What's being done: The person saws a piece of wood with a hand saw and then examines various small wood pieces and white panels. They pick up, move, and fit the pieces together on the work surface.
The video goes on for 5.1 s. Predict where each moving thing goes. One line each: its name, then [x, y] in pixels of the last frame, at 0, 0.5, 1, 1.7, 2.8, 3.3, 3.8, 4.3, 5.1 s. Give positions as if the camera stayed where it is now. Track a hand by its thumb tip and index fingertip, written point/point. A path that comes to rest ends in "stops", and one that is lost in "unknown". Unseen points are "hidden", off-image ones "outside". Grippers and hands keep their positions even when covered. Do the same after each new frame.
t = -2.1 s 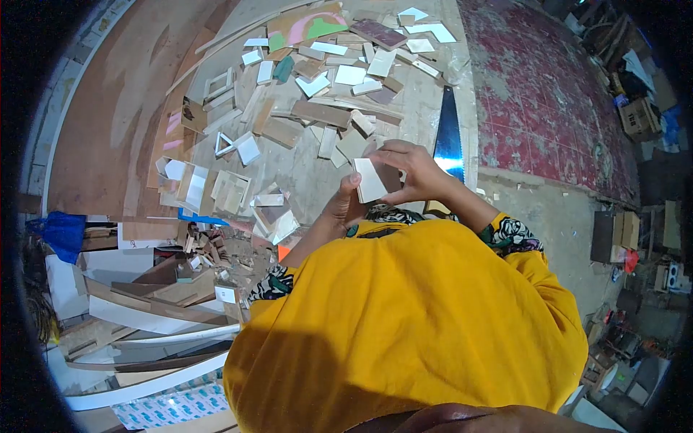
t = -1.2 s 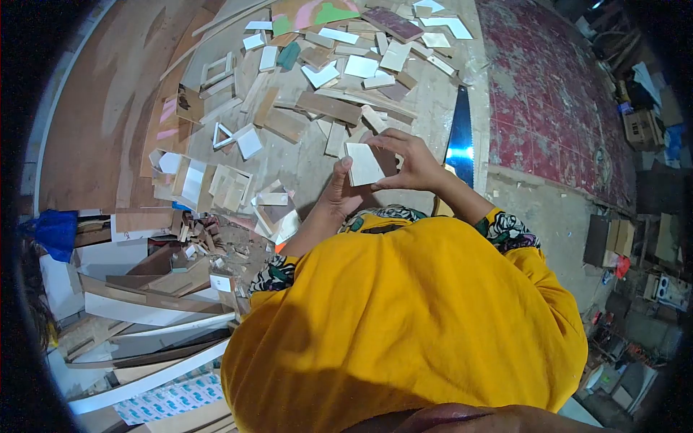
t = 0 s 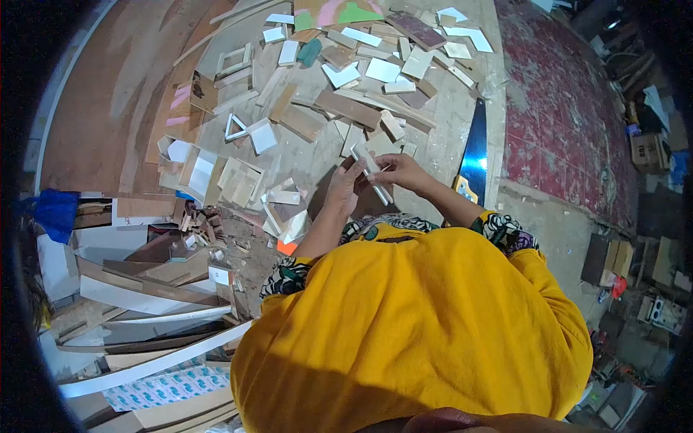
pale plywood rectangular panel: [375, 171] [346, 152] [314, 155] [314, 164] stops
white rectangular panel: [369, 176] [337, 174] [314, 172] [317, 171] [410, 175] [380, 195] [341, 157] [326, 145] [326, 145]
wide brown wooden plank: [348, 108] [348, 108] [348, 108] [348, 108] [348, 108] [348, 108] [348, 108] [343, 106] [327, 88]
left hand: [363, 159]/[367, 154] [340, 159]/[349, 159] [301, 149]/[306, 145] [316, 168]/[307, 154] [355, 217]/[359, 214] [332, 206]/[337, 209] [286, 194]/[299, 194] [289, 153]/[300, 152] [326, 88]/[331, 84]
right hand: [372, 178]/[370, 169] [347, 189]/[359, 156] [407, 190]/[408, 185] [429, 189]/[426, 184] [423, 176]/[422, 177] [394, 193]/[396, 191] [355, 157]/[357, 152] [360, 118]/[353, 101] [346, 105]/[340, 105]

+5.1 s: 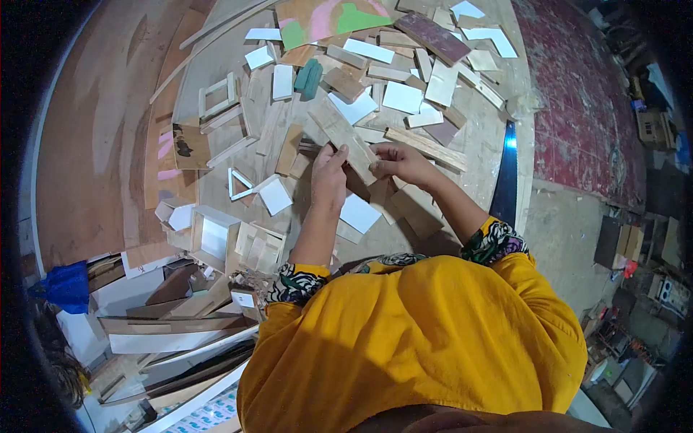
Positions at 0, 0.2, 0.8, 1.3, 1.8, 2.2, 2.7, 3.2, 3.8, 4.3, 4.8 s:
white rectangular panel: [356, 211] [356, 211] [356, 211] [356, 211] [356, 211] [356, 211] [356, 211] [356, 211] [341, 212] [369, 320] [420, 330]
wide brown wooden plank: [344, 141] [335, 159] [290, 239] [323, 264] [327, 239] [330, 180] [329, 170] [310, 236] [313, 282] [355, 305] [382, 315]
long pale wooden batten: [426, 148] [426, 148] [426, 148] [436, 118] [398, 119] stops
short pale wooden strip: [389, 74] [389, 74] [389, 74] [389, 74] [389, 74] [344, 56] [369, 70] [393, 147] hidden hidden hidden
left hand: [344, 145]/[348, 134] [328, 157]/[333, 146] [287, 235]/[293, 216] [304, 266]/[326, 248] [305, 233]/[334, 224] [312, 171]/[340, 168] [306, 158]/[338, 154] [289, 233]/[315, 219] [290, 285]/[312, 266] [320, 295]/[355, 285] [343, 314]/[397, 302]
right hand: [372, 165]/[363, 161] [375, 189]/[371, 184] [412, 208]/[417, 183] [451, 141]/[448, 136] [420, 126]/[418, 114] [354, 61]/[356, 50] [373, 79]/[373, 82] [400, 163]/[400, 155] [361, 227]/[350, 191] [398, 296]/[362, 275] [434, 306]/[424, 279]

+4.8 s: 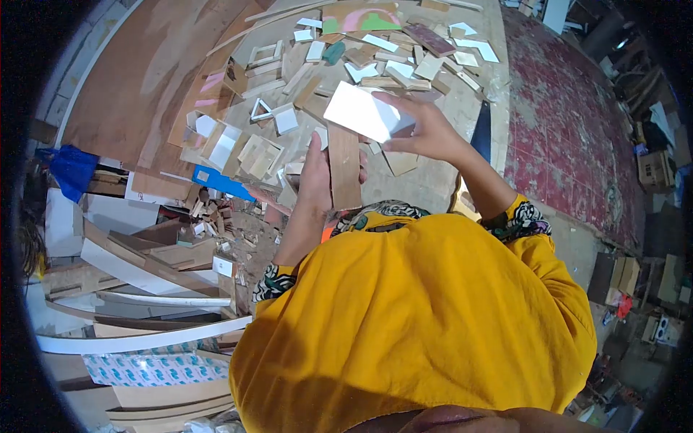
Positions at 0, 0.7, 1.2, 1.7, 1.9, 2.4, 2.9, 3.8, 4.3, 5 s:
pale plywood rectangular panel: [331, 133] [331, 133] [331, 133] [331, 133] [331, 133] [331, 133] [331, 133] [331, 133] [337, 112] [354, 100]
white rectangular panel: [368, 113] [375, 128] [418, 139] [376, 92] [375, 87] [375, 73] stops
wide brown wooden plank: [344, 160] [351, 136] [338, 160] [336, 134] [320, 136] [320, 117] [324, 117] [276, 135] [299, 128] [346, 139]
left hand: [312, 133]/[358, 140] [335, 123]/[359, 115] [326, 149]/[345, 148] [325, 128]/[339, 126] [314, 130]/[322, 129] [319, 116]/[317, 111] [322, 117]/[322, 112] [271, 133]/[270, 127] [291, 131]/[297, 122] [331, 113]/[343, 105]
right hand: [390, 145]/[378, 99] [389, 136]/[388, 137] [426, 142]/[424, 140] [385, 98]/[382, 96] [383, 91]/[382, 92] [387, 75]/[385, 73] [404, 79]/[403, 78] [360, 140]/[351, 130] [352, 135]/[357, 126] [373, 118]/[368, 107]

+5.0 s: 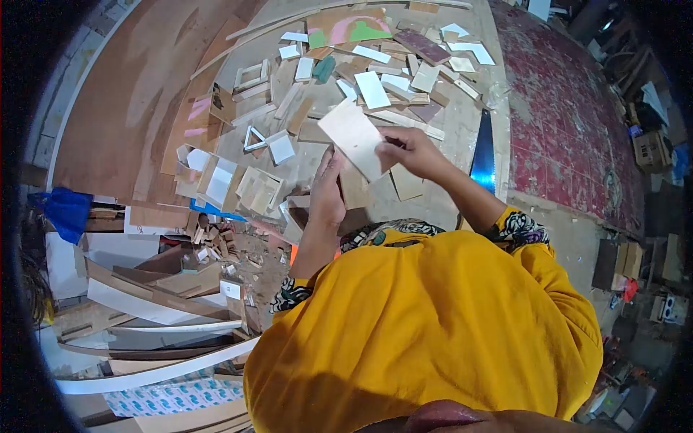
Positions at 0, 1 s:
pale plywood rectangular panel: [357, 139] [391, 146]
wide brown wooden plank: [352, 179] [378, 188]
left hand: [334, 153]/[344, 140] [363, 162]/[374, 150]
right hand: [378, 154]/[372, 140] [415, 148]/[417, 144]

